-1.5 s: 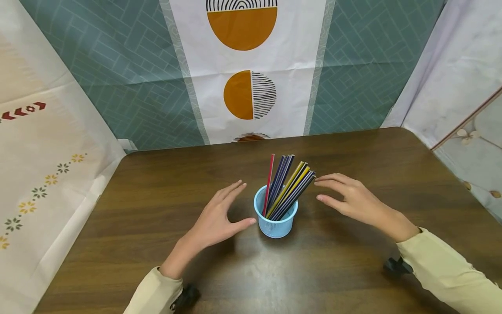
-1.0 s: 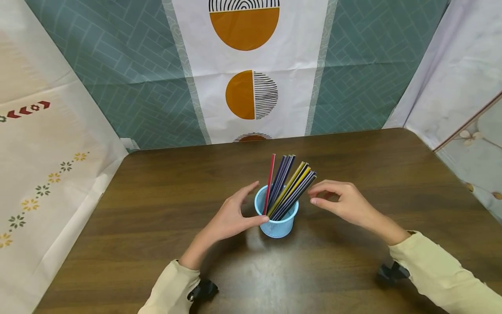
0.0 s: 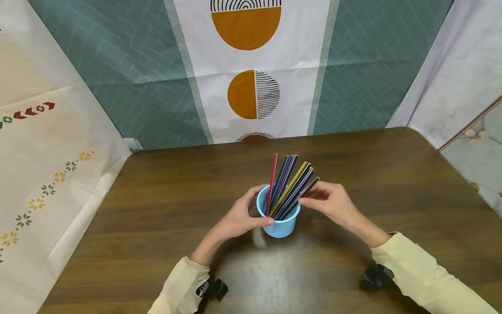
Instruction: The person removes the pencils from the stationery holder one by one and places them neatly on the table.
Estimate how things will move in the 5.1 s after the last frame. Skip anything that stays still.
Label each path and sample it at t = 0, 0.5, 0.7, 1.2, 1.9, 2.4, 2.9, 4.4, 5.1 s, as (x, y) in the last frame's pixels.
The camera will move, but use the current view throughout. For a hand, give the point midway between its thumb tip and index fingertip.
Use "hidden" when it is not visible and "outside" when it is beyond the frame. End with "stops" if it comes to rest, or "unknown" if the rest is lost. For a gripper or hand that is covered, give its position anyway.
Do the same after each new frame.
black pencil: (299, 200) (298, 199) (298, 198) (299, 197) (298, 190) (300, 177) (309, 165) (327, 174) (320, 181)
right hand: (298, 199) (298, 198) (298, 197) (301, 198) (297, 188) (300, 173) (305, 157) (322, 155) (313, 161)

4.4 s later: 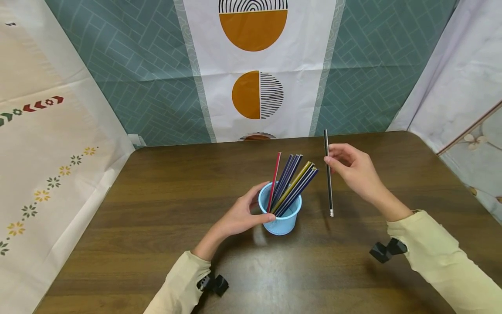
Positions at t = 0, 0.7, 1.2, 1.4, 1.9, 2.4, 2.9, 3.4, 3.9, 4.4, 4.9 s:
black pencil: (329, 174) (321, 181) (317, 193) (317, 199) (316, 201) stops
right hand: (324, 155) (315, 161) (310, 173) (310, 180) (309, 182) (308, 184) (308, 184) (311, 183) (311, 184) (309, 188) (305, 192)

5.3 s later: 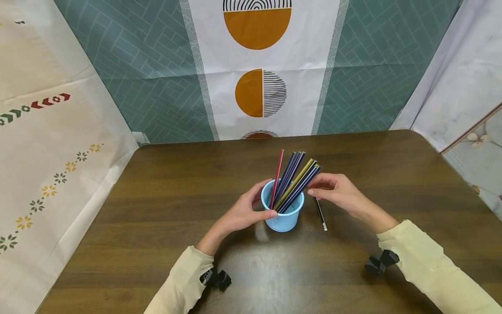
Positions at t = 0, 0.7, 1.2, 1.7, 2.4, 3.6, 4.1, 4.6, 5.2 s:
dark blue pencil: (301, 189) (302, 190) (302, 190) (305, 188) (307, 184) (310, 175) (314, 166) (321, 163) (326, 170)
right hand: (305, 190) (300, 189) (300, 189) (304, 185) (306, 183) (311, 168) (313, 158) (320, 152) (325, 152)

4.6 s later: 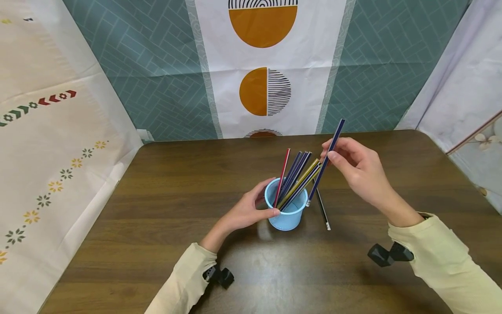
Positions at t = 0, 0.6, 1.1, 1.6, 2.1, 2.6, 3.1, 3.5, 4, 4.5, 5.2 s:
dark blue pencil: hidden hidden (337, 175) (332, 180) (334, 186) (335, 193) (335, 196) (334, 197) (334, 197) (335, 197) (336, 203)
right hand: (325, 152) (330, 152) (333, 156) (328, 161) (326, 165) (325, 173) (325, 177) stops

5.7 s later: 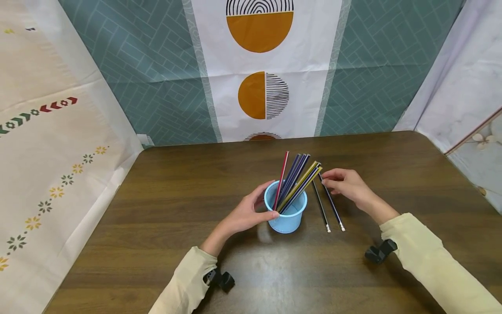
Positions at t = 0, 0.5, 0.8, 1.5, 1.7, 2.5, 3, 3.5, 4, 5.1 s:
yellow pencil: (302, 189) (302, 189) (302, 189) (302, 189) (302, 190) (303, 189) (307, 187) (311, 183) (313, 180) (319, 173)
right hand: (321, 180) (311, 186) (308, 188) (301, 190) (301, 189) (301, 188) (306, 185) (310, 181) (313, 179) (318, 169)

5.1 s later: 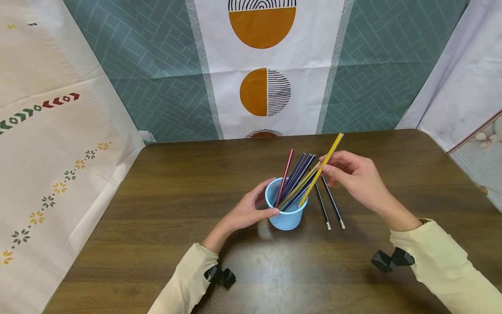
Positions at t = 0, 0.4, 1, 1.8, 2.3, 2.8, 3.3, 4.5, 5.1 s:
yellow pencil: (321, 170) (326, 162) (333, 162) (339, 167) (338, 174) (337, 181) (339, 186) (340, 195) (340, 196)
right hand: (320, 166) (325, 156) (329, 152) (332, 153) (331, 158) (329, 165) (330, 171) (331, 181) (331, 182)

